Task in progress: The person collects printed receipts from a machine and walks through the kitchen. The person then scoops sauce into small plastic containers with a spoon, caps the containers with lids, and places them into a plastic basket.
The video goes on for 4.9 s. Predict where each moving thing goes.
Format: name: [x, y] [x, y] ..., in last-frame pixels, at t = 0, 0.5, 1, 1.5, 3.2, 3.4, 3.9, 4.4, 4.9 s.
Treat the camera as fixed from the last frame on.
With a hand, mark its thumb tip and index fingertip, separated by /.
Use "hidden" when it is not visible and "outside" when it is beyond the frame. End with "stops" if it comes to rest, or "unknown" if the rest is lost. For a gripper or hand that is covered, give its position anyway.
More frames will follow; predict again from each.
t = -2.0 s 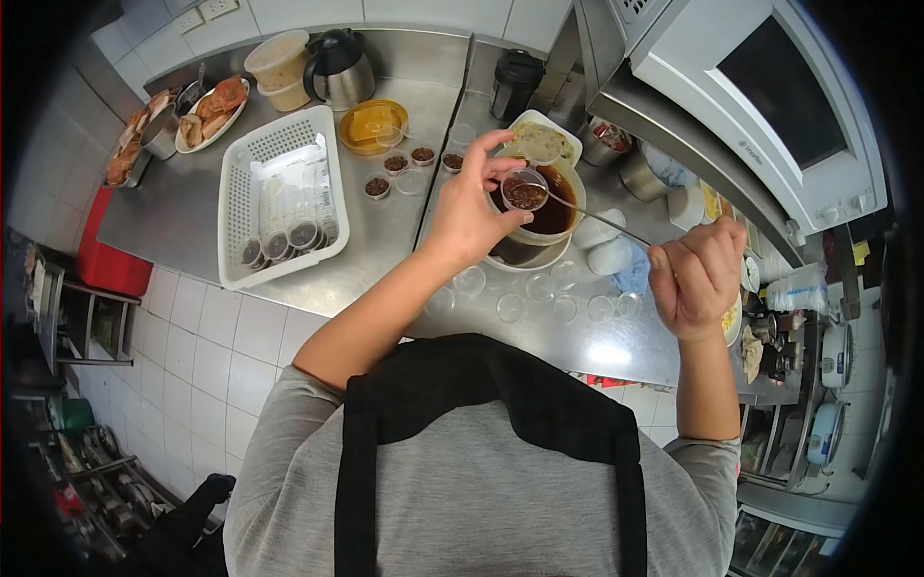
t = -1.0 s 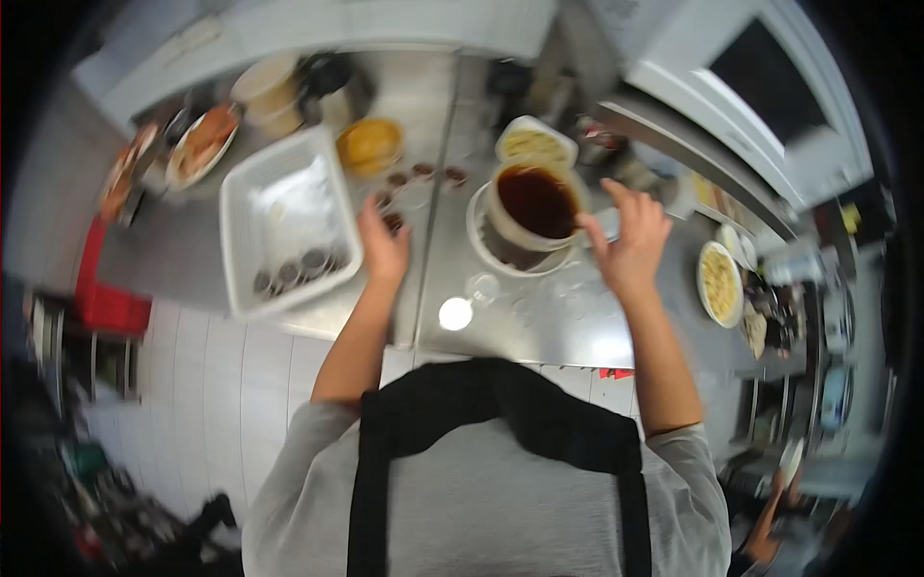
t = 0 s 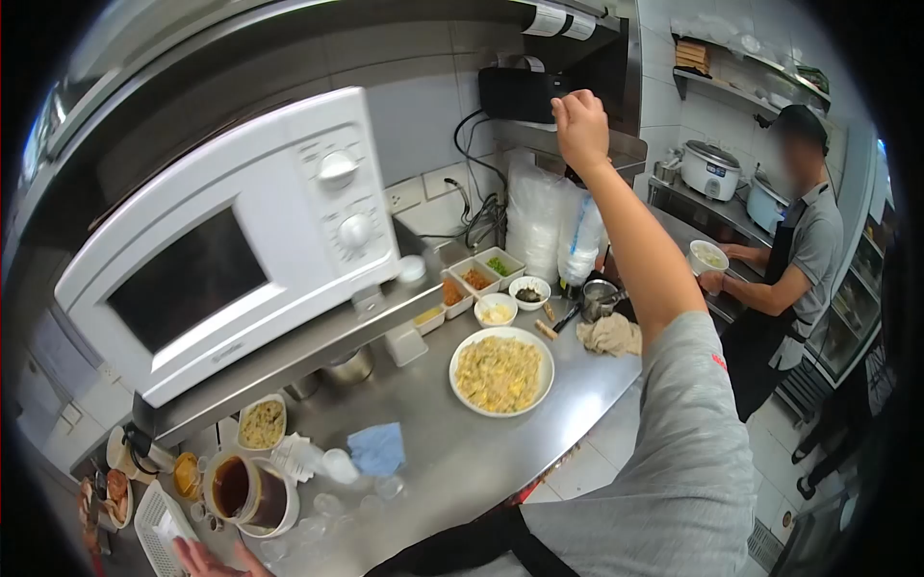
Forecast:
printed paper receipt: hidden [522, 60] [528, 88] [528, 328] [586, 525] [562, 530] [593, 506] [664, 450] [645, 483]
printed paper receipt: hidden hidden hidden [558, 395] [640, 533] [617, 548] [636, 533] [700, 460] [686, 474]
left hand: [238, 536]/[190, 538] [332, 488]/[273, 489] [516, 360]/[449, 319] [522, 360]/[536, 337] [575, 512]/[538, 492] [552, 517]/[524, 495] [588, 495]/[566, 472] [656, 437]/[629, 430] [626, 472]/[608, 481]
right hand: [555, 103]/[559, 107] [508, 71]/[532, 68] [540, 90]/[533, 75] [582, 458]/[584, 440] [613, 98]/[618, 68] [631, 304]/[634, 296] [617, 346]/[613, 335] [605, 227]/[597, 226] [488, 278]/[483, 276]

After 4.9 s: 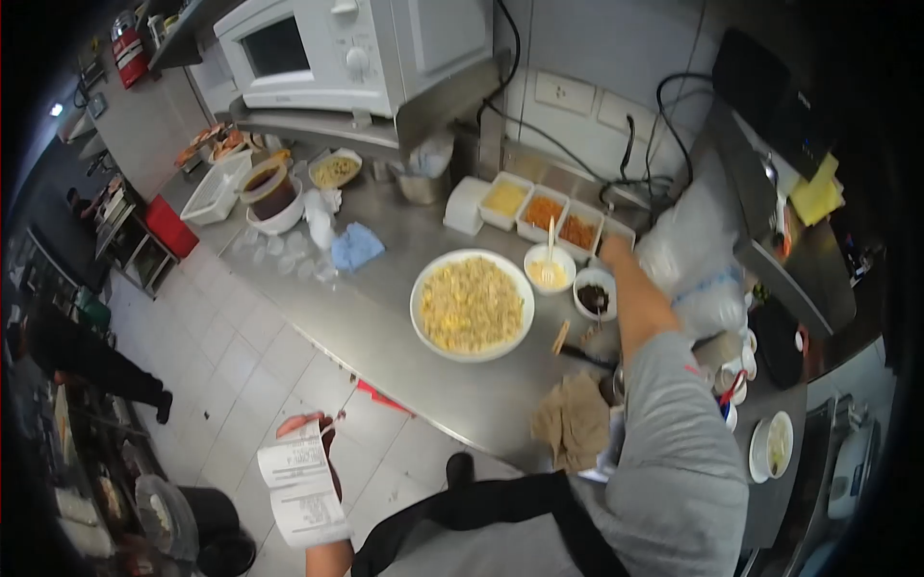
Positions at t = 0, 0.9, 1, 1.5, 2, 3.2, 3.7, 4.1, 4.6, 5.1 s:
printed paper receipt: [293, 459] [355, 346] [367, 346] [479, 382] [484, 395] [299, 355] [333, 339] [390, 343] [545, 483] [573, 495]
printed paper receipt: [309, 514] [383, 396] [394, 396] [495, 431] [504, 451] [317, 387] [354, 379] [411, 395] [554, 513] [575, 523]
left hand: [299, 431]/[298, 418] [365, 324]/[380, 299] [377, 323]/[394, 297] [494, 347]/[510, 317] [498, 370]/[511, 338] [305, 328]/[312, 323] [339, 315]/[357, 301] [405, 316]/[426, 293] [562, 453]/[572, 414] [595, 454]/[596, 417]
right hand: [591, 246]/[595, 242] [629, 304]/[624, 296] [677, 360]/[671, 350] [796, 437]/[797, 435] [770, 446]/[781, 427] [573, 224]/[572, 224] [606, 226]/[603, 215] [807, 432]/[811, 423] [791, 447]/[792, 443] [761, 487]/[755, 489]

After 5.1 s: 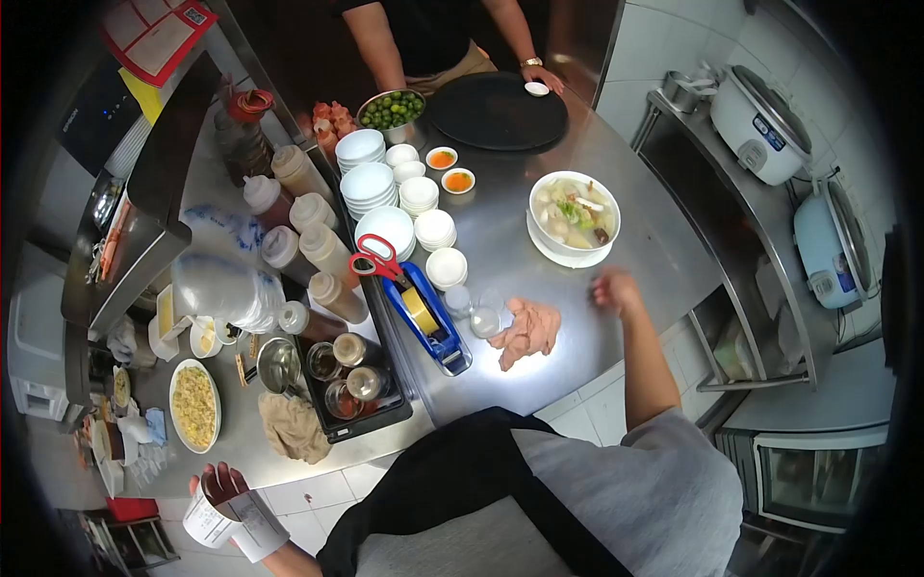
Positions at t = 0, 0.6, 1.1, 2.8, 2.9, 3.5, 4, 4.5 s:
printed paper receipt: [209, 519] [208, 503] [200, 491] [221, 512] [222, 513] [229, 531] [275, 557] [216, 565]
printed paper receipt: [257, 528] [259, 513] [252, 504] [255, 560] [252, 565] outside [240, 547] [195, 553]
white bowl of soup on a saucer: [573, 216] [568, 197] [557, 172] [496, 95] stops
left hand: [192, 491]/[183, 467] [196, 477]/[187, 451] [187, 451]/[188, 431] [237, 501]/[224, 463] [233, 503]/[223, 463] [238, 512]/[230, 485] [223, 556]/[216, 553] outside
right hand: [604, 267]/[598, 275] [581, 243]/[573, 245] [585, 212]/[577, 213] [675, 329]/[676, 332] [706, 291]/[712, 295] [697, 321]/[705, 318] [423, 442]/[414, 410] [215, 575]/[203, 564]

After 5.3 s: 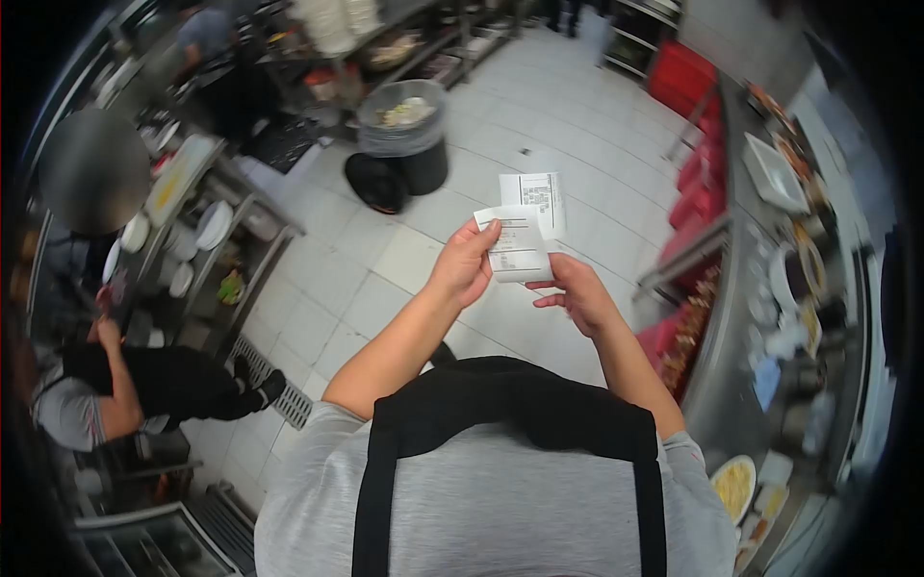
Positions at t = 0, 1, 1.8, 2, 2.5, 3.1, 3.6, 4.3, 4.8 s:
printed paper receipt: [514, 244] [173, 132] [100, 132] [97, 130] hidden hidden hidden hidden hidden
printed paper receipt: [533, 201] [236, 90] [223, 89] [228, 72] [332, 40] [445, 36] outside outside outside
left hand: [498, 223]/[511, 220] [165, 137]/[163, 133] [93, 137]/[91, 137] [92, 135]/[85, 142] [320, 33]/[335, 38] [438, 38]/[439, 38] outside outside outside
right hand: [550, 258]/[530, 263] [245, 85]/[239, 81] [229, 87]/[228, 83] [232, 70]/[233, 63] [339, 42]/[340, 33] [464, 31]/[461, 29] [518, 9]/[523, 5] [574, 30]/[575, 30] [577, 51]/[576, 54]

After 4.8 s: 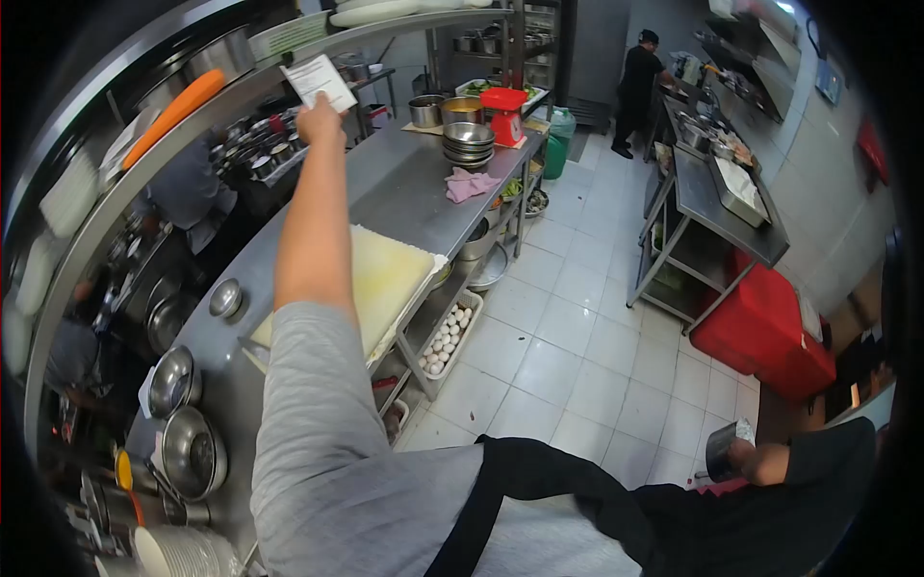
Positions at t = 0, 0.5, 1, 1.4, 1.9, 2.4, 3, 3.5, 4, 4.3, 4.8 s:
left hand: [322, 92]/[324, 95] [484, 271]/[449, 256] [540, 553]/[554, 540] outside unknown
right hand: [612, 526]/[608, 527] outside outside outside outside outside unknown

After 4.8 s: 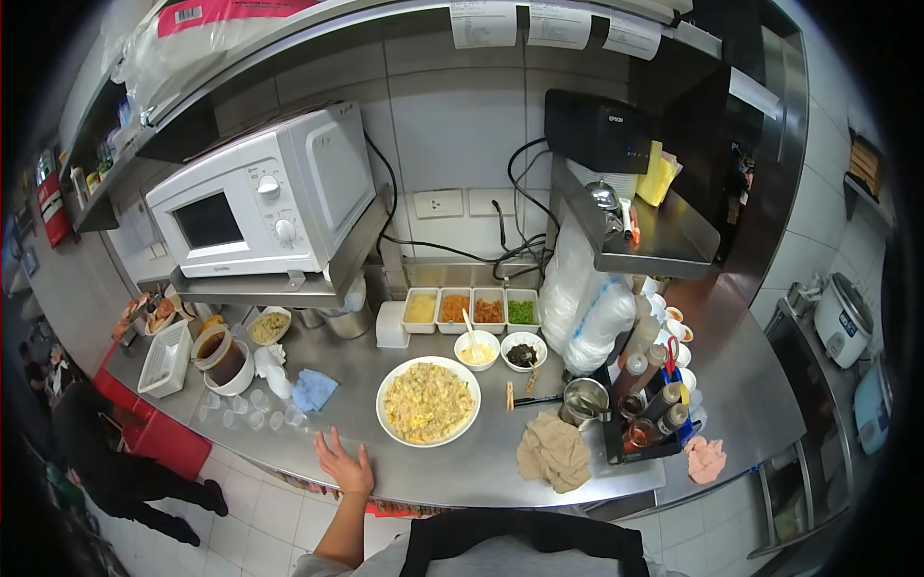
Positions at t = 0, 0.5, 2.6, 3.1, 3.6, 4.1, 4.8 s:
printed paper receipt: hidden hidden [602, 89] [678, 116] [620, 210] [416, 32] hidden
printed paper receipt: hidden hidden hidden [674, 96] [502, 129] [216, 280] [148, 563]
right hand: [586, 523]/[585, 528] [584, 525]/[583, 530] [736, 526]/[738, 530] [799, 327]/[796, 316] [675, 230]/[653, 184] [433, 48]/[420, 30] [183, 205]/[162, 180]

